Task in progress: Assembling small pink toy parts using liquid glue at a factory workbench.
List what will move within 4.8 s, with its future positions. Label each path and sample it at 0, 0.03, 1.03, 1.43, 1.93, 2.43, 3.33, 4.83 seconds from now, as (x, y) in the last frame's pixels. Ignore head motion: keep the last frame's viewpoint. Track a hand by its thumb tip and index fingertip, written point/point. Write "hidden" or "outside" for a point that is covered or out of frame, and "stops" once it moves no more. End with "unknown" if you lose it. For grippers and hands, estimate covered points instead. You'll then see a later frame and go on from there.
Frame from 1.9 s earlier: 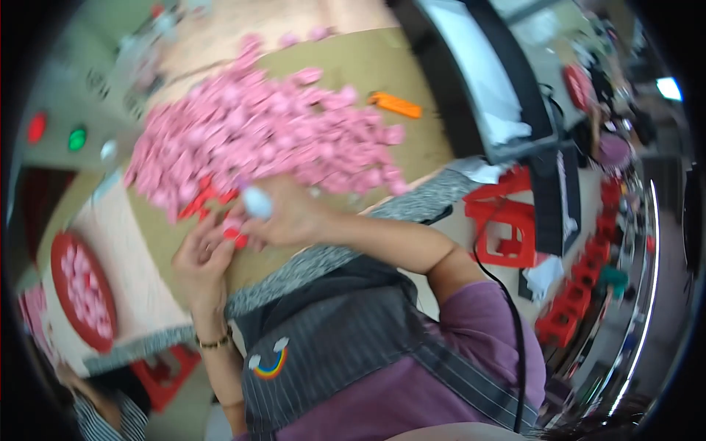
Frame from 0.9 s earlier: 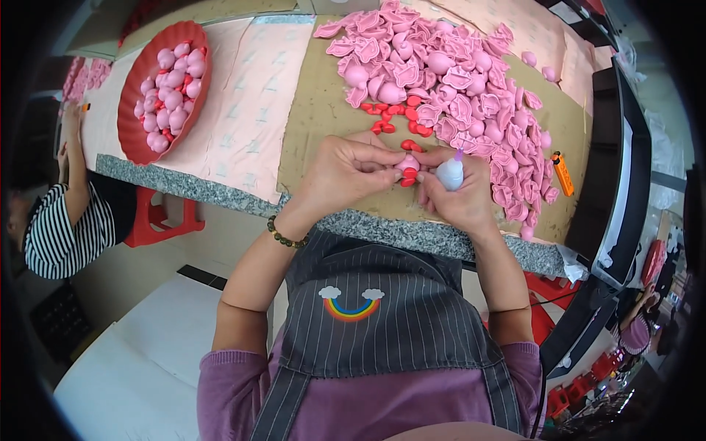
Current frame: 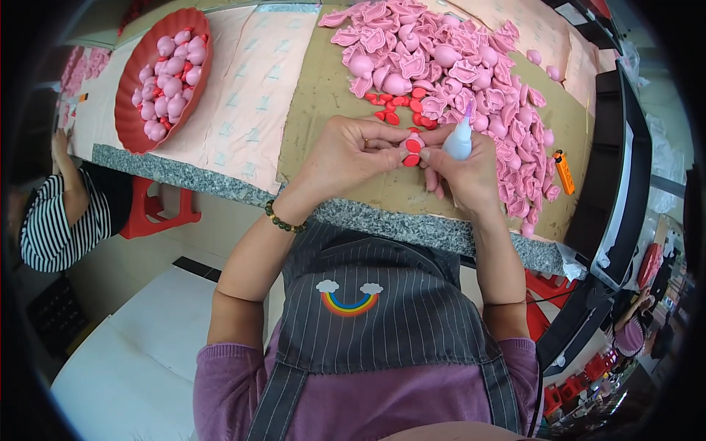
small glue bottle with purple nozzle: (459, 140) (461, 140) (466, 152) (450, 176) (447, 188) (450, 162) (467, 181) (465, 203)
round pink toy with red feet: (413, 148) (414, 147) (413, 150) (423, 157) (422, 165) (419, 148) (426, 167) (418, 163)
left hand: (402, 154)/(411, 137) (404, 153)/(411, 137) (406, 156)/(415, 132) (409, 155)/(417, 140) (413, 159)/(416, 148) (418, 158)/(425, 131) (419, 172)/(421, 154) (403, 166)/(410, 148)
right hand: (426, 153)/(419, 144) (427, 152)/(420, 143) (425, 153)/(424, 137) (411, 174)/(428, 154) (409, 175)/(428, 169) (414, 169)/(419, 149) (418, 183)/(431, 154) (432, 174)/(442, 170)

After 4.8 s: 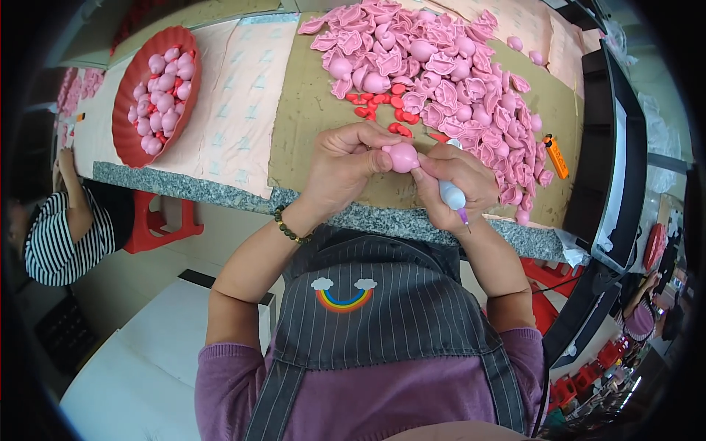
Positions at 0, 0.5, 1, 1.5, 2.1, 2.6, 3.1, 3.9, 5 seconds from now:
small glue bottle with purple nozzle: (451, 194) (452, 196) (453, 190) (444, 171) (441, 176) (442, 174) (432, 161) (429, 151) (469, 143)
round pink toy with red feet: (402, 158) (402, 157) (402, 153) (399, 151) (405, 158) (406, 157) (402, 138) (132, 99) hidden
pink toy half shell: (341, 87) (341, 87) (341, 87) (341, 87) (341, 87) (341, 87) (341, 87) (341, 87) (393, 133)
red toy feet piece: hidden hidden hidden hidden hidden hidden hidden (396, 127) (422, 140)
left hand: (387, 162)/(392, 143) (385, 159)/(391, 143) (390, 157)/(396, 141) (396, 158)/(408, 139) (398, 162)/(407, 146) (401, 159)/(408, 145) (390, 131)/(403, 118) (134, 86)/(125, 77) (396, 149)/(401, 117)
right hand: (417, 167)/(425, 163) (415, 169)/(424, 163) (417, 165)/(423, 160) (417, 154)/(417, 151) (417, 160)/(418, 158) (417, 158)/(417, 156) (389, 167)/(408, 130) (404, 156)/(404, 135) (430, 139)/(435, 124)

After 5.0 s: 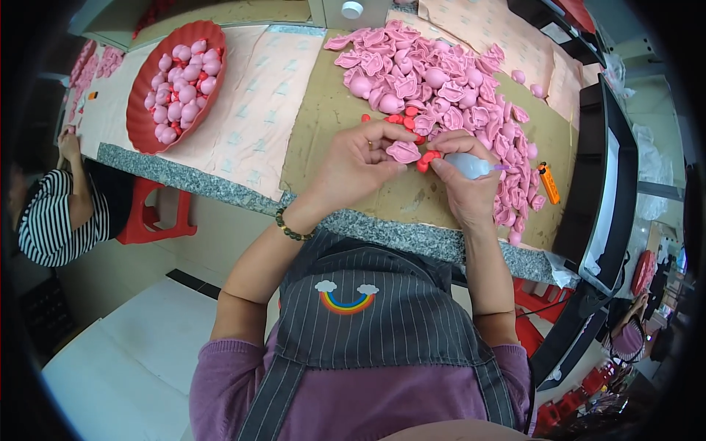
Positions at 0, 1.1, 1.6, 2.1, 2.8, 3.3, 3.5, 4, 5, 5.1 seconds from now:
small glue bottle with purple nozzle: (470, 165) (454, 174) (456, 174) (458, 172) (464, 168) (456, 179) (463, 174) (461, 180) (479, 155) (478, 160)
pink toy half shell: (403, 151) (399, 152) (406, 154) (410, 155) (416, 151) (417, 157) (422, 157) (425, 162) (407, 134) (408, 137)
red toy feet piece: (428, 160) (416, 156) (419, 157) (422, 153) (427, 150) (405, 164) (411, 164) (409, 158) (393, 134) (394, 134)
left hand: (403, 166)/(411, 137) (410, 157)/(415, 144) (406, 154)/(414, 132) (409, 159)/(414, 147) (420, 166)/(423, 141) (412, 168)/(418, 150) (415, 171)/(420, 151) (414, 167)/(420, 133) (396, 141)/(405, 121) (397, 142)/(406, 124)
right hand: (435, 160)/(441, 146) (420, 166)/(427, 150) (421, 165)/(430, 159) (424, 159)/(428, 142) (428, 158)/(432, 144) (427, 161)/(427, 149) (430, 161)/(431, 148) (429, 169)/(429, 155) (465, 158)/(481, 142) (463, 163)/(481, 149)

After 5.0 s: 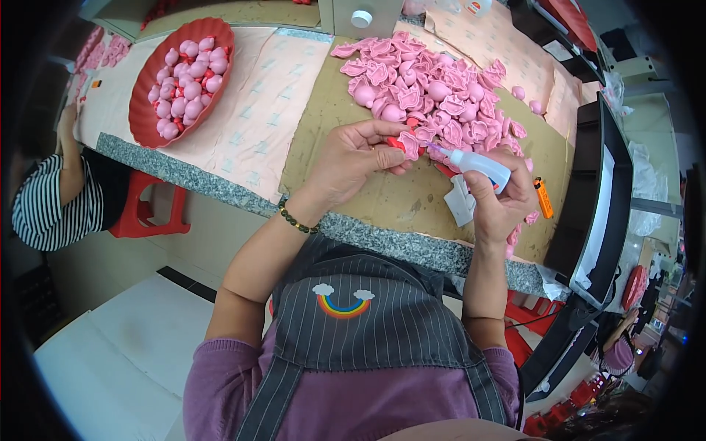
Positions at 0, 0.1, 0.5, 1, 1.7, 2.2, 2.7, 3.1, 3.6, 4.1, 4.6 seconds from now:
small glue bottle with purple nozzle: (478, 168) (476, 173) (463, 180) (462, 181) (463, 182) (467, 180) stops
pink toy half shell: (408, 144) (410, 147) (413, 154) (414, 155) (414, 157) (415, 159) (414, 158) (414, 156) (414, 157) (413, 151) (408, 143)
left hand: (397, 150)/(408, 132) (398, 151)/(408, 134) (401, 157)/(412, 140) (402, 158)/(413, 142) (404, 159)/(414, 144) (405, 162)/(415, 144) (405, 162)/(416, 143) (404, 160)/(414, 141) (406, 162)/(416, 141) (404, 158)/(411, 138) (399, 152)/(407, 127)
right hand: (464, 170)/(481, 155) (462, 175)/(480, 162) (448, 181)/(468, 168) (447, 181)/(466, 170) (446, 181)/(467, 171) (449, 179)/(471, 168) stops

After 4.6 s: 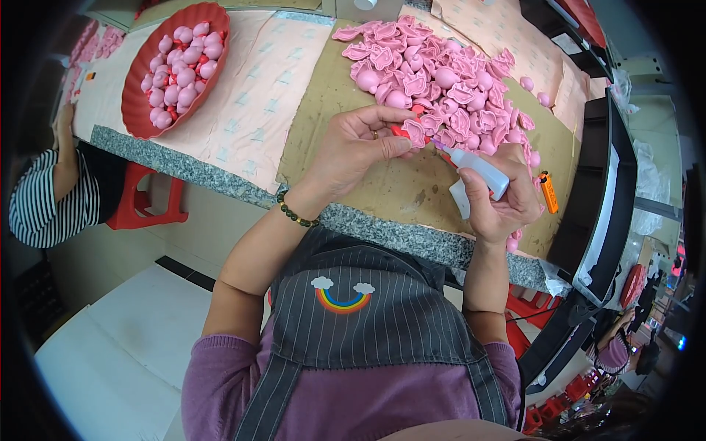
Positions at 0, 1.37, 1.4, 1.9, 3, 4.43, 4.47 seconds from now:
pink toy half shell: (414, 131) (411, 126) (411, 126) (411, 126) (421, 144) (417, 140) (417, 140)
red toy feet piece: (399, 131) (396, 127) (397, 127) (396, 126) (408, 144) stops
left hand: (404, 141)/(413, 115) (401, 133)/(407, 113) (402, 133)/(408, 113) (400, 132)/(406, 114) (412, 151)/(422, 129) (404, 152)/(415, 124) (404, 152)/(415, 123)
right hand: (463, 168)/(482, 158) (465, 169)/(482, 162) (465, 169)/(482, 162) (465, 169)/(482, 161) (465, 175)/(484, 164) (463, 180)/(482, 173) (463, 180)/(482, 172)

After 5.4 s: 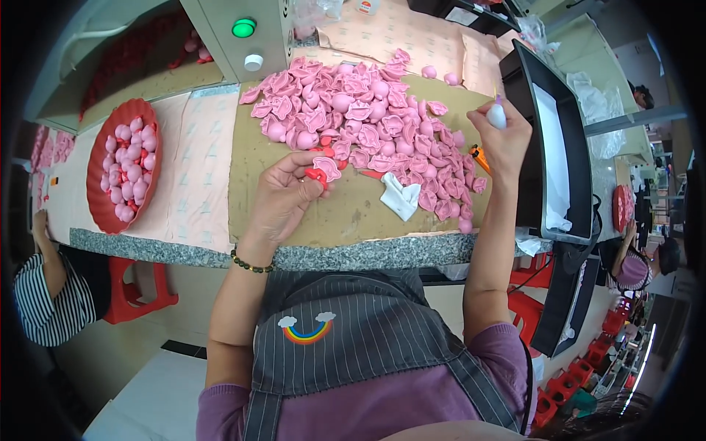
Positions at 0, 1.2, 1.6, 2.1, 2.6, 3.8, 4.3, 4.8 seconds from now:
small glue bottle with purple nozzle: (496, 115) (400, 186) (392, 182) (395, 199) (389, 210) (388, 214) (385, 219) (385, 199)
pink toy half shell: (328, 169) (350, 194) (348, 196) (349, 191) (353, 195) (355, 196) (354, 199) (355, 190)
red toy feet piece: (317, 176) (341, 204) (339, 205) (341, 195) (349, 200) (352, 201) (352, 203) (352, 195)
pink toy half shell: hidden (367, 176) (365, 181) (366, 187) (362, 195) (362, 195) (360, 197) (362, 188)
left hand: (318, 185)/(321, 155) (342, 212)/(341, 176) (342, 214)/(342, 181) (337, 200)/(344, 173) (347, 206)/(351, 183) (352, 210)/(352, 184) (354, 211)/(354, 185) (352, 194)/(354, 166)
right hand: (472, 115)/(479, 110) (369, 190)/(376, 175) (371, 191)/(373, 169) (370, 202)/(376, 182) (368, 207)/(371, 189) (369, 207)/(367, 193) (369, 210)/(364, 194) (362, 203)/(370, 174)

